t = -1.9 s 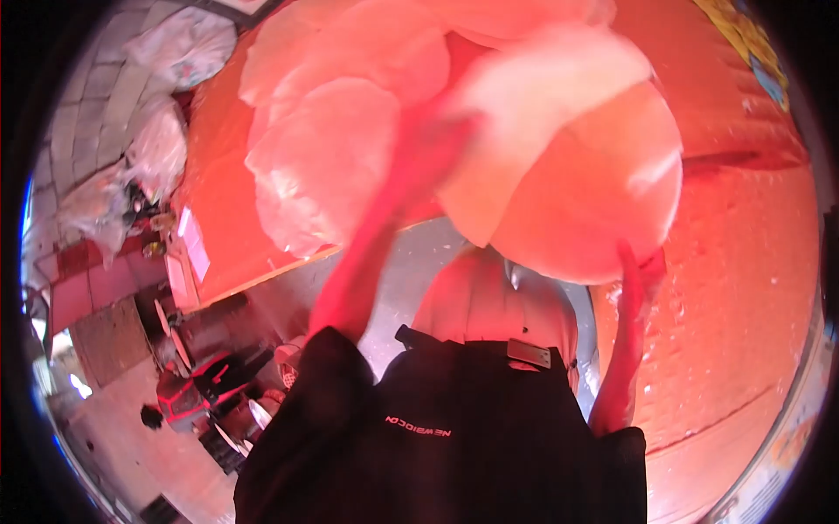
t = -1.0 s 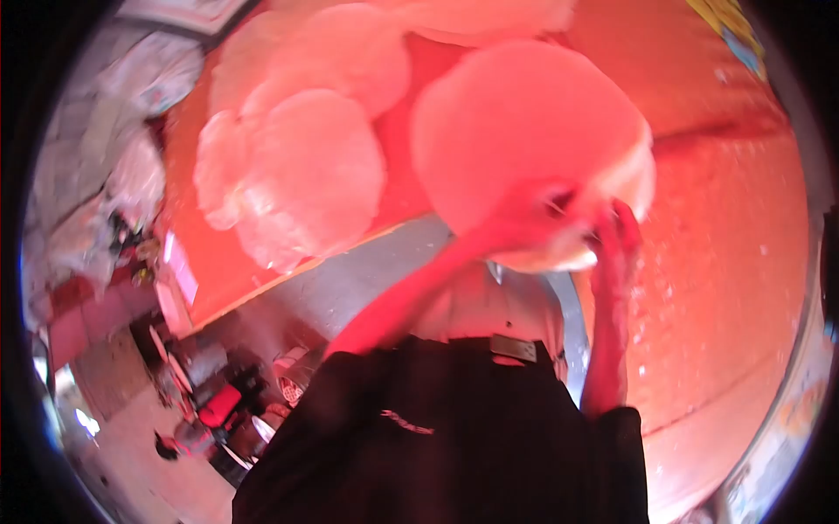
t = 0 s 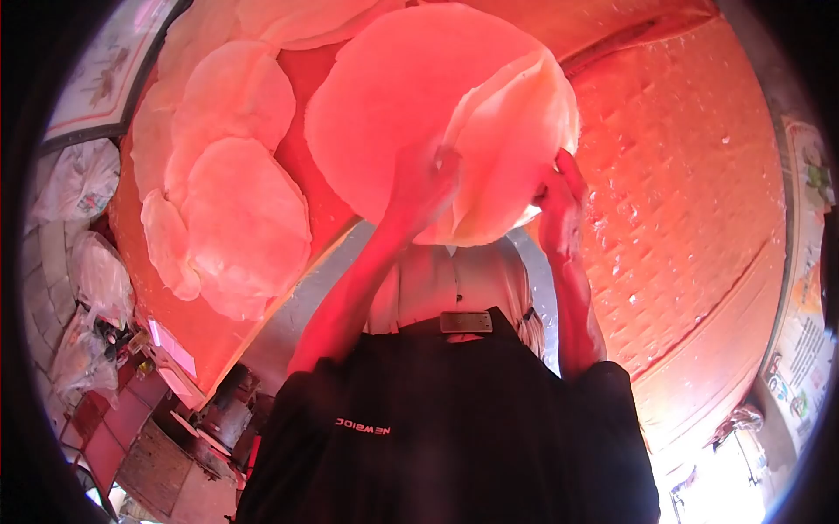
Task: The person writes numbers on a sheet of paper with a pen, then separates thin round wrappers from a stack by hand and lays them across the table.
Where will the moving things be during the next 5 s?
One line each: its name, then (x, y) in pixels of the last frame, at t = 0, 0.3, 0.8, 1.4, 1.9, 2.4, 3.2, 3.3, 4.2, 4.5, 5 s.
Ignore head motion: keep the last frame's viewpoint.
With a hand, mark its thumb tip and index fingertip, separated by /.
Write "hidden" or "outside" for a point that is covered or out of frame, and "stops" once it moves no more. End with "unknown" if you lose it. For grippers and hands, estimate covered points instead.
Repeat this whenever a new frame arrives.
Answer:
stack of thin round wrappers: (442, 126) (437, 124) (430, 126) (419, 126) (428, 130) (434, 128) (426, 133) (421, 130) (449, 124) stops
thin round wrapper: (426, 118) (398, 106) (131, 174) (144, 200) stops
thin round wrapper: hidden hidden (409, 128) (380, 119) (409, 125) (399, 132) (167, 276) (184, 294) (203, 303) stops
thin round wrapper: hidden hidden hidden hidden hidden hidden (445, 127) (440, 125) (421, 119) stops
left hand: (462, 157)/(461, 139) (478, 159)/(480, 137) (78, 258)/(79, 251) (448, 159)/(453, 153) (460, 168)/(463, 152) (461, 158)/(467, 154) (188, 341)/(187, 333) (220, 334)/(220, 330) (441, 149)/(446, 144) (442, 154)/(450, 146) (457, 171)/(459, 158)
right hand: (541, 162)/(534, 154) (529, 160)/(551, 143) (530, 167)/(542, 148) (509, 144)/(509, 133) (532, 143)/(523, 140) (541, 145)/(532, 140) (528, 166)/(534, 149) (526, 160)/(528, 147) (570, 111)/(583, 106) (544, 104)/(552, 107) (546, 111)/(556, 97)

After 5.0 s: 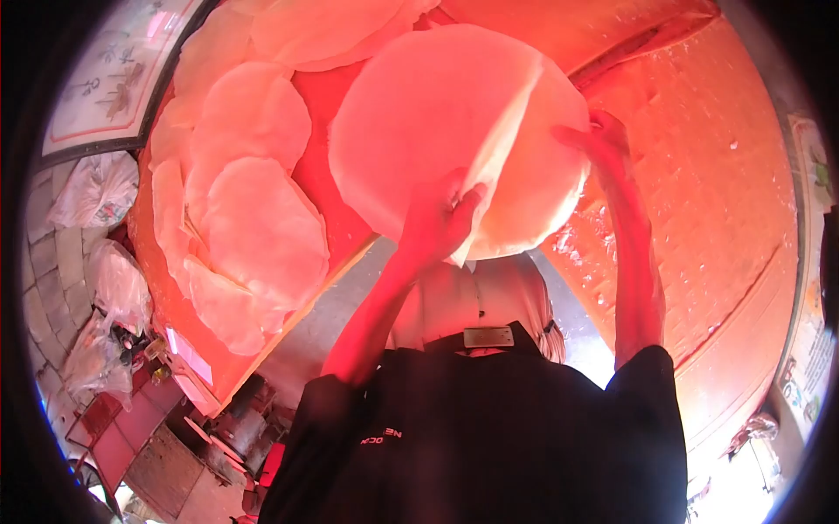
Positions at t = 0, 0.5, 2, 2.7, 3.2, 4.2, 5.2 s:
stack of thin round wrappers: (460, 141) (526, 165) (524, 182) (513, 191) (524, 181) (530, 170) (535, 170)
thin round wrapper: (439, 138) (308, 97) (303, 73) stops
thin round wrapper: hidden (525, 164) (521, 176) (519, 160) (710, 109) (716, 211) (716, 211)
thin round wrapper: hidden hidden hidden hidden (527, 194) (564, 145) (702, 119)
left hand: (475, 190)/(477, 177) (185, 72)/(191, 49) (435, 233)/(453, 213) (471, 244)/(472, 210) (458, 250)/(454, 211) (462, 246)/(457, 215) (457, 255)/(444, 213)
right hand: (558, 130)/(567, 115) (629, 189)/(627, 182) (634, 203)/(660, 185) (515, 241)/(516, 232) (786, 140)/(782, 137) (591, 151)/(578, 147) (681, 160)/(685, 140)

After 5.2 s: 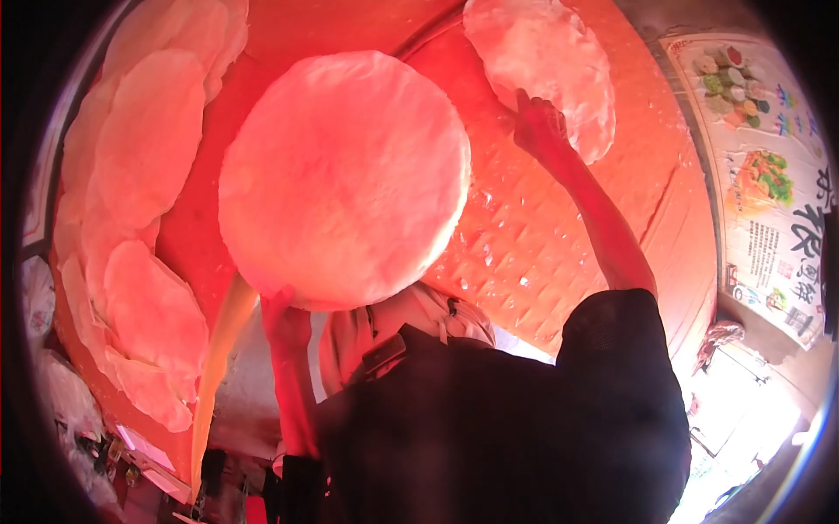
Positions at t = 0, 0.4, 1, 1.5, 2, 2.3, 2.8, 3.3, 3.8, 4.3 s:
stack of thin round wrappers: (345, 181) (329, 186) (316, 198) (314, 201) (323, 192) (335, 189) (342, 180) (325, 184) (335, 178) (345, 179)
thin round wrapper: (537, 65) (523, 78) (513, 86) stops
thin round wrapper: (345, 181) (332, 185) (311, 185) (313, 188) (320, 181) (417, 81) outside outside stops
thin round wrapper: hidden hidden hidden hidden hidden hidden (344, 180) (327, 163) (329, 171) (516, 75)
left hand: (285, 289)/(273, 250) (275, 292)/(271, 253) (287, 275)/(283, 237) (293, 273)/(288, 243) (296, 283)/(287, 254) (296, 286)/(281, 254) (287, 288)/(279, 257) (291, 279)/(281, 244) (299, 287)/(284, 260) (295, 282)/(280, 255)
right hand: (523, 116)/(523, 94) (504, 141)/(508, 119) (324, 278)/(315, 256) (330, 274)/(317, 261) (309, 267)/(310, 259) (489, 27)/(481, 29) (576, 24)/(565, 24) (337, 238)/(328, 207) (292, 253)/(295, 237) (646, 58)/(637, 51)

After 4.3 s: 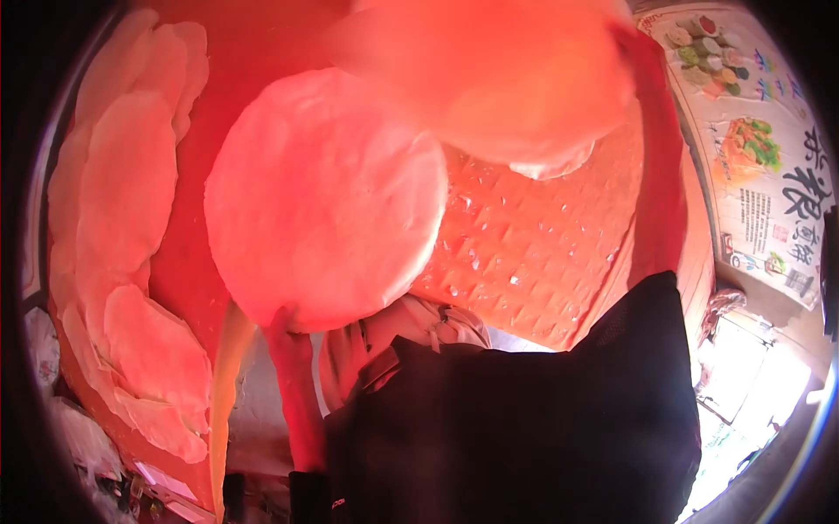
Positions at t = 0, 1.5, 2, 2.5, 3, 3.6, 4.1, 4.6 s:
stack of thin round wrappers: (325, 199) hidden (329, 199) (326, 203) (324, 206) (299, 210) (303, 217) (328, 221)
thin round wrapper: (485, 72) hidden (468, 24) stops
thin round wrapper: (325, 199) (490, 28) (559, 34) (550, 46) (550, 45) (533, 26) stops
thin round wrapper: hidden hidden (325, 204) (316, 216) (315, 217) (310, 187) (314, 191) (393, 88)
right hand: (617, 39)/(607, 33) outside (528, 58)/(540, 56) (582, 27)/(601, 22) (580, 98)/(580, 83) (317, 305)/(295, 265) (318, 275)/(317, 268) (499, 105)/(486, 87)

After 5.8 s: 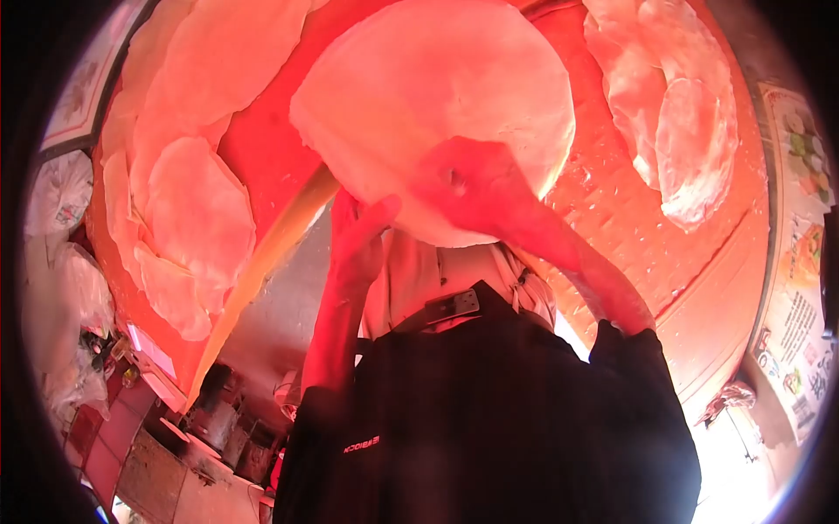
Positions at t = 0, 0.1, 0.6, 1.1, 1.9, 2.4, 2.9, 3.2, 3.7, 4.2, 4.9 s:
stack of thin round wrappers: (434, 122) (433, 121) (438, 131) (446, 120) (438, 120) (445, 122) (455, 119) (451, 110) (434, 123) (434, 129) (443, 116)
thin round wrapper: (434, 111) (435, 109) (583, 29) (728, 53) (693, 43) hidden hidden hidden hidden hidden hidden
thin round wrapper: hidden hidden (439, 140) (454, 118) (445, 86) (638, 68) (720, 117) stops
thin round wrapper: hidden hidden hidden hidden hidden (445, 126) (443, 116) (451, 98) (433, 116) (536, 18) (691, 3)
thin round wrapper: hidden hidden hidden hidden hidden hidden hidden hidden hidden (434, 140) (446, 113)
left hand: (389, 202)/(387, 163) (391, 204)/(382, 163) (366, 209)/(363, 183) (359, 215)/(365, 185) (382, 198)/(367, 168) (371, 212)/(367, 185) (361, 221)/(358, 180) (400, 194)/(381, 153) (394, 196)/(382, 166) (379, 222)/(366, 185) (368, 219)/(366, 185)
right hand: (428, 180)/(426, 175) (436, 171)/(435, 164) (579, 47)/(574, 44) (747, 101)/(741, 99) (448, 158)/(455, 157) (759, 119)/(755, 110) (658, 148)/(669, 131) (440, 205)/(434, 159) (426, 191)/(433, 180) (610, 63)/(589, 54) unknown

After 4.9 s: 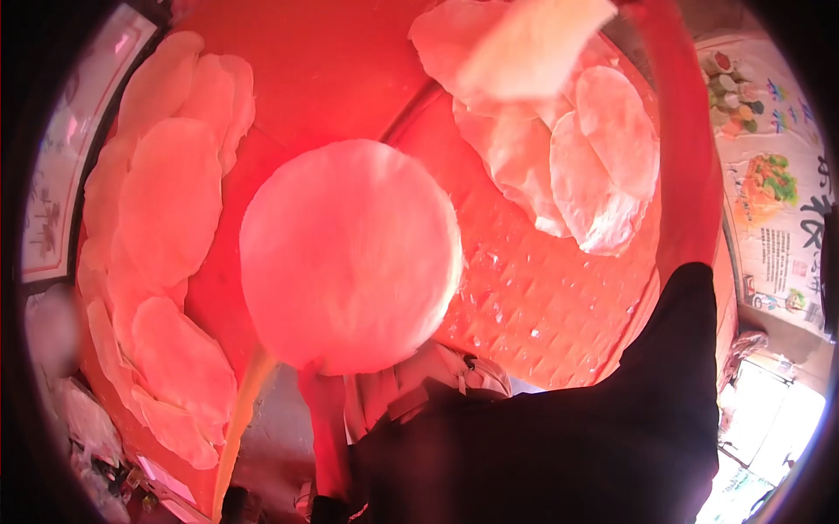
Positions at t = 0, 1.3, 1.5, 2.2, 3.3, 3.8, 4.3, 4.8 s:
stack of thin round wrappers: (351, 257) (333, 277) (340, 269) (334, 275) (323, 299) (335, 290) (341, 276) (328, 283)
thin round wrapper: (535, 46) (503, 83) (503, 83) (503, 83) hidden hidden hidden hidden
thin round wrapper: (351, 257) (326, 275) (333, 263) hidden (482, 109) stops
thin round wrapper: hidden hidden hidden (329, 280) (287, 335) (319, 233) (478, 12) (402, 58)
thin round wrapper: hidden hidden hidden hidden hidden (327, 304) (341, 276) (321, 276)
left hand: (316, 361)/(308, 331) (320, 347)/(304, 320) (319, 350)/(303, 326) (305, 367)/(291, 342) (312, 362)/(298, 330) (309, 368)/(300, 345) (312, 368)/(304, 341) (317, 360)/(295, 322)
right hand: outside (350, 301)/(350, 296) (352, 315)/(359, 305) outside (353, 349)/(338, 330) (424, 159)/(407, 159) outside (335, 371)/(318, 328)

